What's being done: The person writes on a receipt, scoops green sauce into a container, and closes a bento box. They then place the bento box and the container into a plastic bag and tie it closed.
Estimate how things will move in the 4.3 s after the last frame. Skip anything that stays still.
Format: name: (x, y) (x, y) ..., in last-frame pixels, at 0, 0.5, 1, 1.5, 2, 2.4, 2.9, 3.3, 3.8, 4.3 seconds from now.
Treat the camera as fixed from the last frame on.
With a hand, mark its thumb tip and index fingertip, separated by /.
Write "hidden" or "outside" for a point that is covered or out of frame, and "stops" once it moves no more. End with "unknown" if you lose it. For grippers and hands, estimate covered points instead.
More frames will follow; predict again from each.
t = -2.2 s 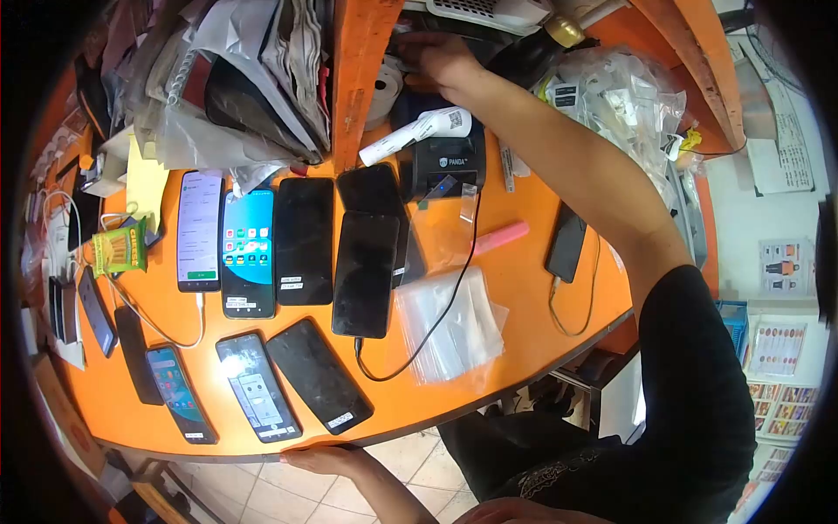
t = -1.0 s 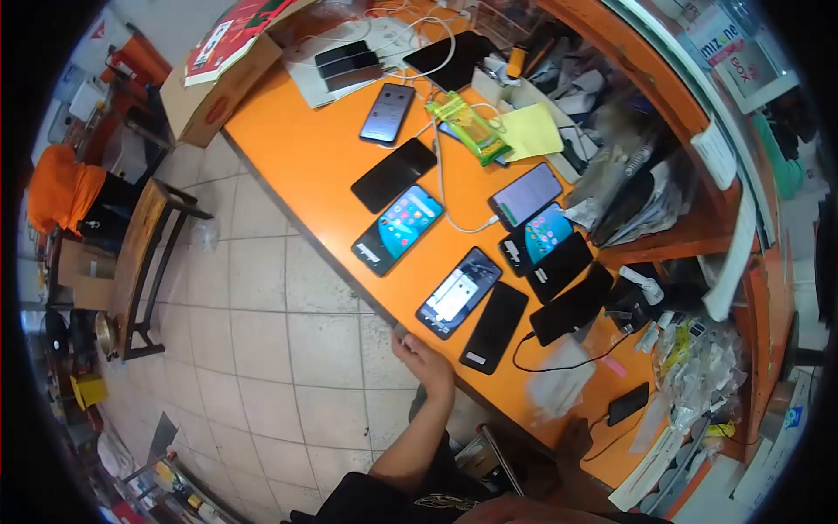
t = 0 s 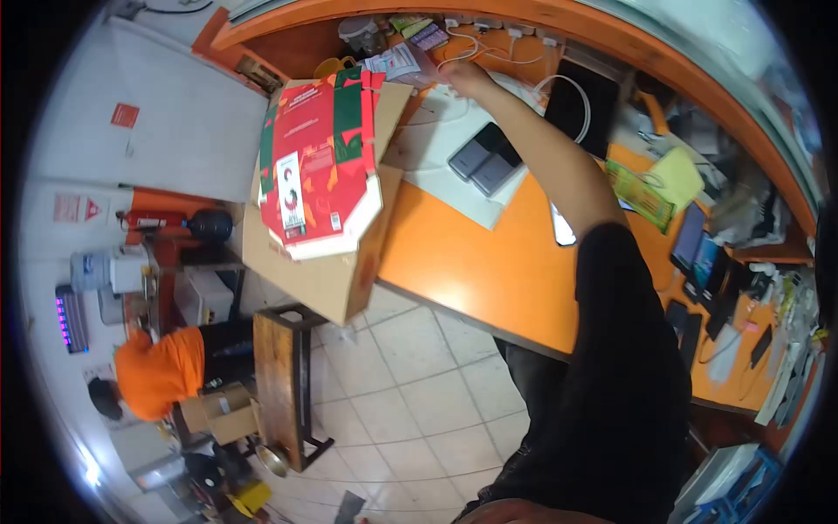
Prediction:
clear pack of small plastic bags: (401, 63) (389, 55) (431, 73) (427, 78) (474, 89) stops
small clear sauce pouch: hidden hidden hidden hidden hidden hidden hidden (531, 131) (490, 241) (527, 276)
left hand: (424, 501)/(423, 501) (393, 451)/(398, 454) (373, 413)/(377, 411) (386, 436)/(389, 435) (362, 390)/(364, 385) (426, 256)/(425, 238) (505, 128)/(497, 107) (498, 120)/(497, 123) (488, 241)/(489, 244) (514, 263)/(513, 264)
right hand: (443, 80)/(441, 81) (398, 34)/(400, 28) (455, 74)/(455, 57) (455, 86)/(450, 68) (494, 74)/(498, 56) (526, 79)/(541, 59) (557, 78)/(559, 69) (537, 119)/(525, 89) (497, 227)/(496, 240) (553, 294)/(552, 294)

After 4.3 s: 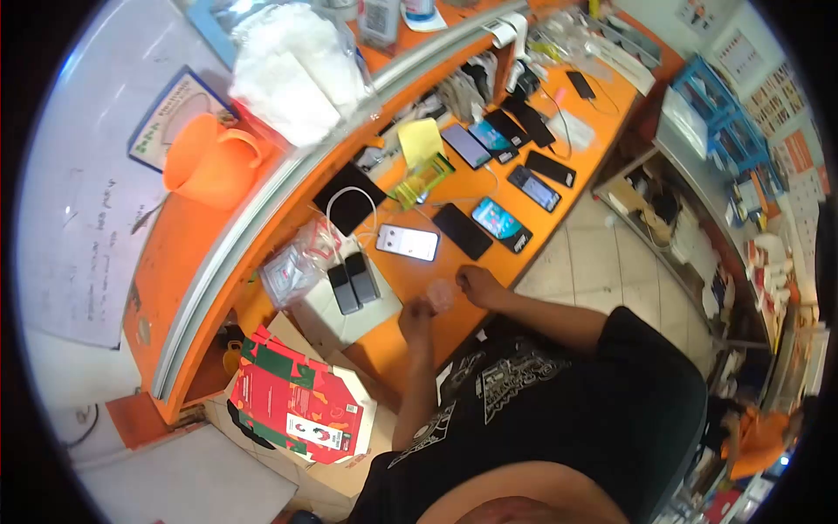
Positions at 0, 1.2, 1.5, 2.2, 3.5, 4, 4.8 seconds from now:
small clear sauce pouch: (440, 295) (476, 267) (461, 290) (529, 215) (745, 206) (759, 195) (742, 176)
left hand: (427, 301)/(428, 302) (495, 274)/(463, 252) (479, 296)/(442, 278) (517, 231)/(515, 228) (744, 202)/(744, 198) (754, 199)/(758, 196) (742, 179)/(746, 176)
right hand: (461, 280)/(460, 280) (477, 258)/(479, 252) (455, 278)/(463, 271) (545, 209)/(535, 206) (747, 212)/(744, 217) (763, 198)/(763, 196) (743, 186)/(740, 181)

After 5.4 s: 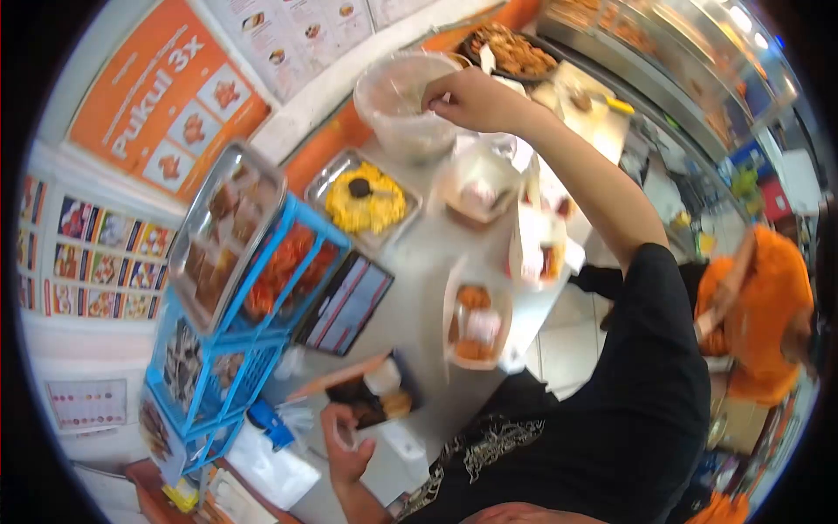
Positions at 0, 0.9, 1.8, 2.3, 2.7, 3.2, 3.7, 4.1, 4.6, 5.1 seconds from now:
small clear sauce pouch: (346, 431) (415, 365) (414, 201) (419, 131) (393, 105) (406, 77) (397, 73) (386, 85) (402, 245) outside
black spoon: hidden hidden (438, 77) (438, 106) (435, 70) (439, 54) (419, 45) (425, 34) hidden hidden
left hand: (377, 438)/(347, 417) (436, 358)/(409, 352) (441, 202)/(411, 189) (434, 133)/(416, 121) (413, 108)/(392, 96) (415, 83)/(399, 72) (412, 67)/(400, 67) (404, 79)/(392, 79) (402, 252)/(381, 245) outside
right hand: (436, 110)/(426, 110) (414, 99)/(425, 99) (441, 100)/(440, 103) (437, 109)/(439, 114) (444, 66)/(440, 75) (453, 48)/(448, 58) (443, 35)/(431, 38) (455, 20)/(442, 22) (404, 228)/(391, 221) outside/(385, 521)

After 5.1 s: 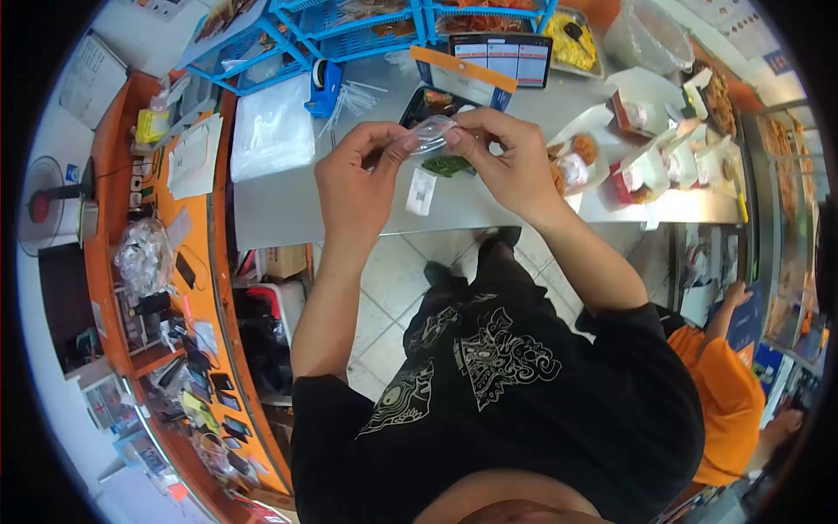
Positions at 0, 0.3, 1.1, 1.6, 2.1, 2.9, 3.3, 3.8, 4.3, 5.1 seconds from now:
small clear sauce pouch: (439, 147) (397, 164) (397, 41) (283, 63) (281, 94) (345, 139) (393, 125) (420, 72) stops
orange Mang Katsu bento box: (453, 97) (453, 97) (453, 97) (453, 97) (453, 97) (453, 97) (453, 97) (453, 97) (446, 113) (442, 115)
left hand: (414, 142)/(406, 133) (378, 147)/(371, 139) (393, 70)/(386, 67) (315, 83)/(316, 80) (295, 99)/(298, 97) (338, 154)/(338, 148) (385, 145)/(388, 131) (410, 84)/(416, 78) (423, 91)/(424, 72) (412, 79)/(417, 57)
right hand: (454, 135)/(454, 123) (421, 144)/(423, 133) (403, 65)/(408, 60) (324, 84)/(328, 77) (304, 107)/(309, 99) (353, 163)/(359, 158) (413, 155)/(406, 146) (460, 110)/(461, 100) (491, 93)/(527, 71) (514, 113)/(523, 88)

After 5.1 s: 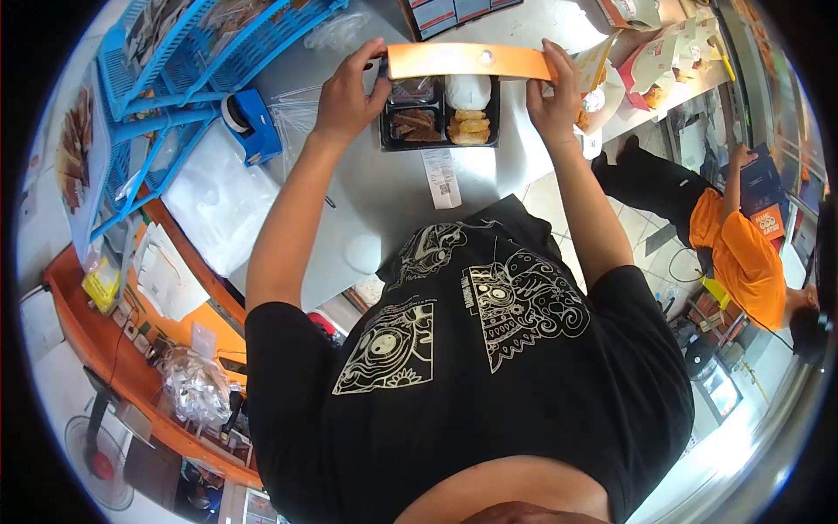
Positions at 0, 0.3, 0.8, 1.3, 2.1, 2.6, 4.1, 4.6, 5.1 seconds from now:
orange Mang Katsu bento box: (443, 102) (444, 116) (447, 129) (446, 126) (441, 132) (427, 123) (172, 269) (173, 289) (162, 317)
left hand: (381, 72)/(377, 42) (367, 107)/(378, 91) (390, 164)/(394, 148) (404, 158)/(395, 150) (404, 173)/(383, 164) (413, 150)/(398, 145) (184, 296)/(192, 282) (189, 311)/(194, 293) (184, 335)/(187, 312)
right hand: (535, 73)/(547, 45) (532, 104)/(529, 86) (509, 155)/(509, 145) (497, 143)/(512, 121) (491, 146)/(499, 122) (479, 122)/(479, 102) (194, 295)/(175, 243) (188, 368)/(140, 329) (206, 357)/(166, 305)

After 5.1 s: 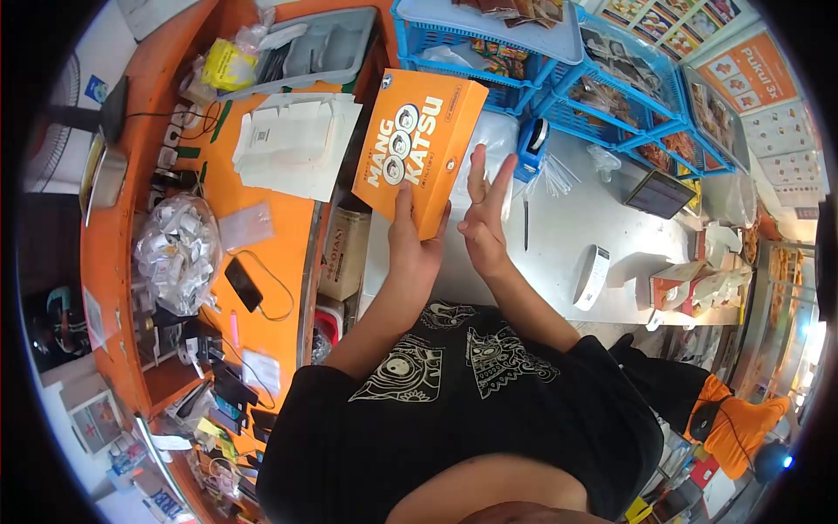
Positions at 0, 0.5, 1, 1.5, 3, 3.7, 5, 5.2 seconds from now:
orange Mang Katsu bento box: (418, 148) (429, 149) (436, 151) (451, 179) (470, 263) stops
large clear plastic bag: (491, 152) (491, 152) (491, 152) (491, 152) (460, 154) (488, 156) (638, 321) (621, 342)
left hand: (401, 186)/(414, 179) (415, 184)/(427, 175) (422, 183)/(432, 179) (427, 213)/(437, 211) (444, 195)/(452, 172) (437, 181)/(429, 143) (612, 313)/(617, 307) (618, 344)/(620, 330)
right hand: (463, 225)/(511, 155) (467, 196)/(488, 155) (497, 179)/(474, 164) (470, 201)/(457, 188) (435, 188)/(436, 176) (457, 173)/(461, 164) (688, 365)/(688, 362) (664, 375)/(661, 370)

